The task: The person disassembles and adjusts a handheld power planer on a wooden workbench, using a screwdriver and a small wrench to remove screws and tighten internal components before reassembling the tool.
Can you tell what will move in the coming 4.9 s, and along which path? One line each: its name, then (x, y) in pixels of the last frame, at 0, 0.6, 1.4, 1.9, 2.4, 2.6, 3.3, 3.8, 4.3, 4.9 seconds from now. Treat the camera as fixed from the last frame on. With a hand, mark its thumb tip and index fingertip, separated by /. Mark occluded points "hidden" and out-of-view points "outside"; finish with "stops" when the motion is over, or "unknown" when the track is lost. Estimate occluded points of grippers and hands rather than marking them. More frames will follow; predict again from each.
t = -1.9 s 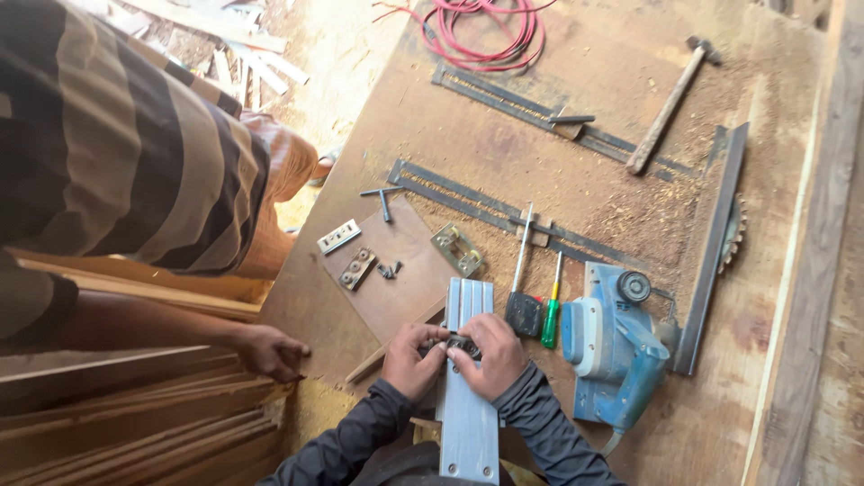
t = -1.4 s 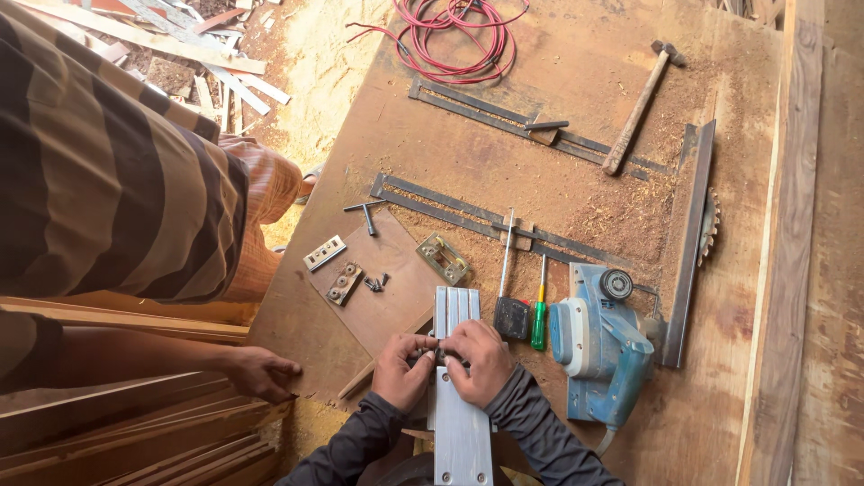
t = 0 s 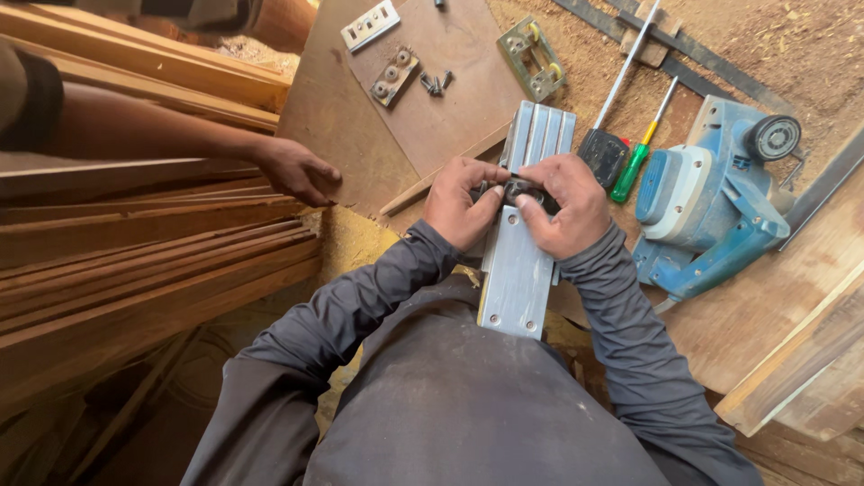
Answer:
right hand: (523, 200)/(526, 179) (521, 194)/(526, 185) (518, 194)/(527, 184) (520, 195)/(524, 180) (520, 193)/(524, 173) (534, 183)/(537, 167) (552, 194)/(559, 178) (549, 197)/(552, 179) (547, 202)/(545, 183) (536, 202)/(556, 195)

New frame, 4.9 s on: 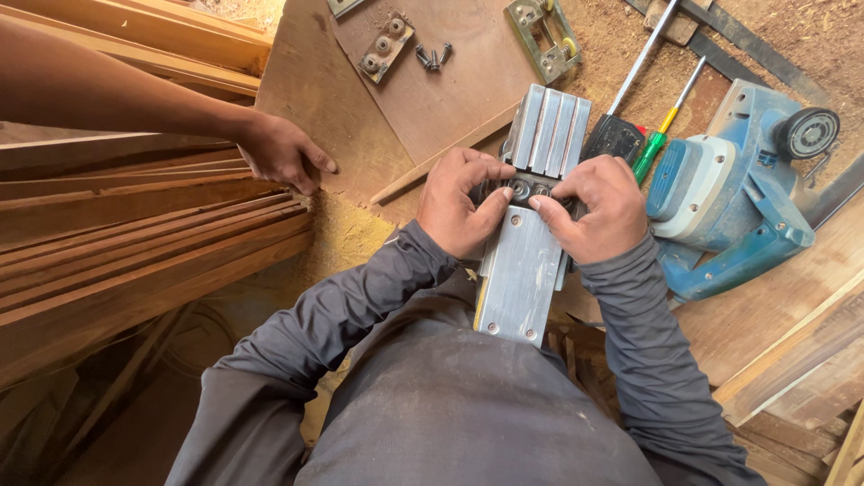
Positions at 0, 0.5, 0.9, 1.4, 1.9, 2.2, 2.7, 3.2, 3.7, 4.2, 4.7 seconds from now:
small dark bolt: (433, 59) (433, 59) (433, 59) (480, 97) (533, 140) (528, 169) (523, 182) (517, 184) (513, 183) stops
right hand: (540, 202)/(562, 196) (544, 203)/(558, 188) (546, 201)/(557, 195) (556, 191)/(575, 192) (552, 168)/(560, 136) (541, 180)/(547, 165) (535, 188)/(541, 176) (532, 191)/(535, 180) (528, 191)/(525, 178) (510, 196)/(530, 183) (521, 193)/(523, 180)

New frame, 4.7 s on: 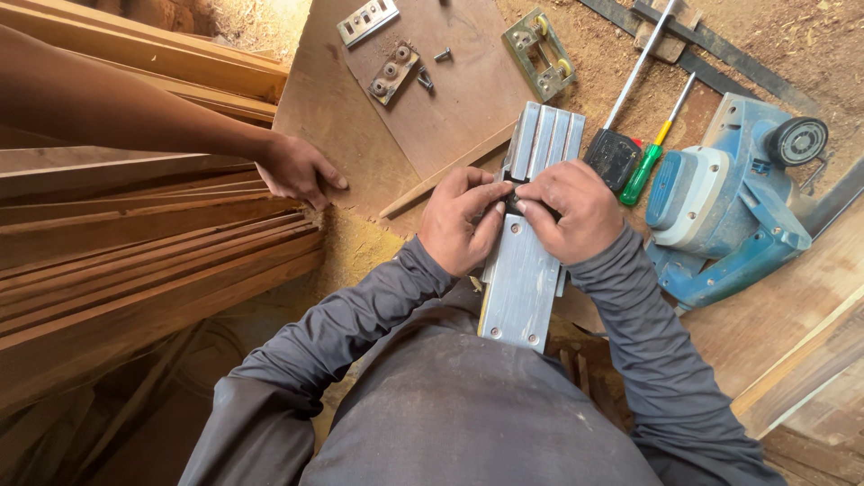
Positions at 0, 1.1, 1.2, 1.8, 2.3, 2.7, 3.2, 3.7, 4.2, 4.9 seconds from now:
small dark bolt: (514, 197) (515, 196) (515, 197) (518, 196) (516, 197) (516, 196) (517, 196) (515, 195) (542, 187) (589, 177)
small dark bolt: (443, 55) (443, 55) (443, 55) (443, 55) (443, 55) (443, 55) (443, 55) (443, 55) (443, 55) (500, 119)
left hand: (497, 208)/(506, 184) (498, 209)/(506, 185) (498, 208)/(506, 185) (496, 209)/(505, 184) (496, 207)/(506, 183) (498, 206)/(506, 184) (497, 206)/(506, 184) (496, 207)/(505, 185) (499, 201)/(500, 168) (461, 59)/(466, 47)
right hand: (524, 203)/(526, 190) (513, 209)/(534, 199) (511, 211)/(532, 193) (517, 209)/(530, 198) (524, 204)/(529, 189) (516, 205)/(530, 191) (510, 211)/(530, 187) (513, 207)/(533, 197) (540, 193)/(555, 182) (604, 179)/(604, 159)

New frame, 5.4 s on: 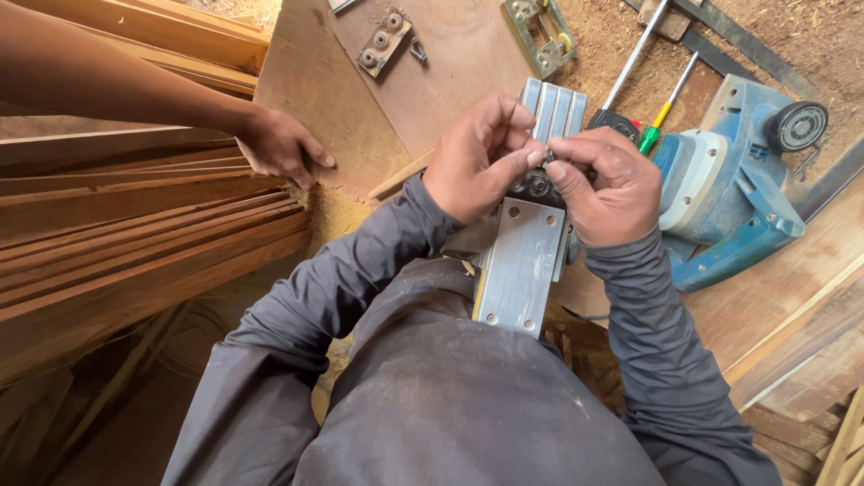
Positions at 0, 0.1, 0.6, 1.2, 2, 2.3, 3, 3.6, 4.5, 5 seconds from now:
power planer with silver sole plate: (528, 212) (528, 212) (533, 206) (531, 209) (531, 211) (531, 212) (531, 211) (528, 216) (523, 238) (524, 249)
small dark bolt: (545, 157) (544, 161) (527, 174) (524, 177) (523, 179) (524, 180) (522, 178) (520, 179) (510, 187) (519, 189)
left hand: (537, 154)/(534, 126) (530, 161)/(527, 133) (496, 210)/(490, 161) (492, 218)/(510, 171) (490, 218)/(509, 176) (491, 221)/(508, 177) (488, 220)/(506, 174) (487, 221)/(504, 177) (485, 226)/(499, 186) (490, 222)/(506, 189)
right hand: (549, 165)/(556, 144) (546, 167)/(551, 153) (537, 182)/(538, 166) (537, 184)/(537, 170) (522, 189)/(534, 176) (524, 195)/(542, 172) (521, 190)/(539, 176) (518, 191)/(538, 184) (517, 194)/(527, 188) (524, 201)/(537, 185)

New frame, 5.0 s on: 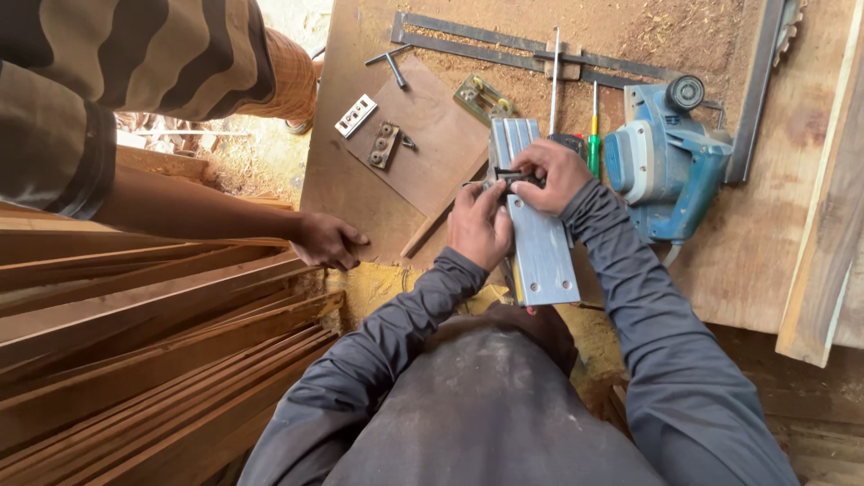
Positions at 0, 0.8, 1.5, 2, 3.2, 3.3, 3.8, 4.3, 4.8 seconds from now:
small dark bolt: (509, 181) hidden hidden hidden (529, 183) stops
right hand: (517, 189)/(520, 175) (520, 183)/(527, 175) (514, 188)/(524, 179) (516, 189)/(521, 180) (536, 187)/(543, 180) (532, 188)/(543, 179) (532, 181)/(540, 177) (533, 187)/(533, 173) (528, 184)/(537, 180)

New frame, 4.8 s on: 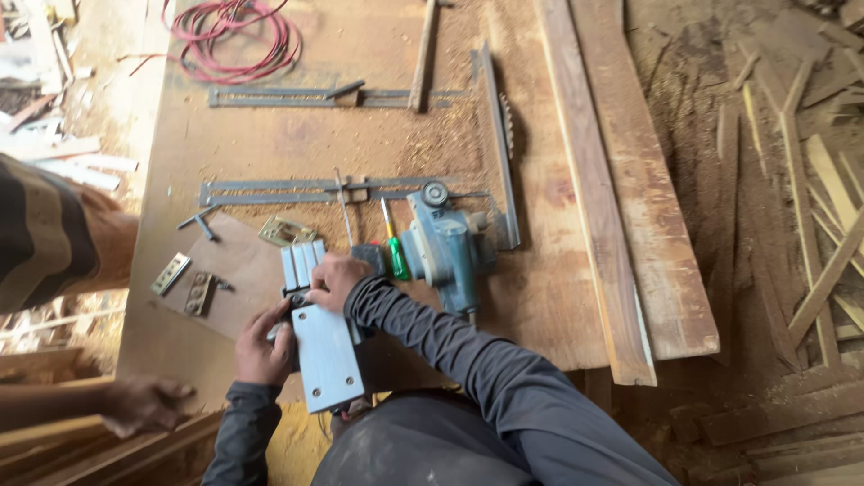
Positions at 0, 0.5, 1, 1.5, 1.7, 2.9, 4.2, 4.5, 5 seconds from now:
right hand: (311, 299)/(322, 293) (321, 296)/(326, 288) (326, 290)/(330, 285) (326, 289)/(342, 283) (327, 287)/(334, 282) (336, 288)/(337, 282) (309, 298)/(310, 290) (309, 294)/(312, 281) (309, 289)/(311, 286)

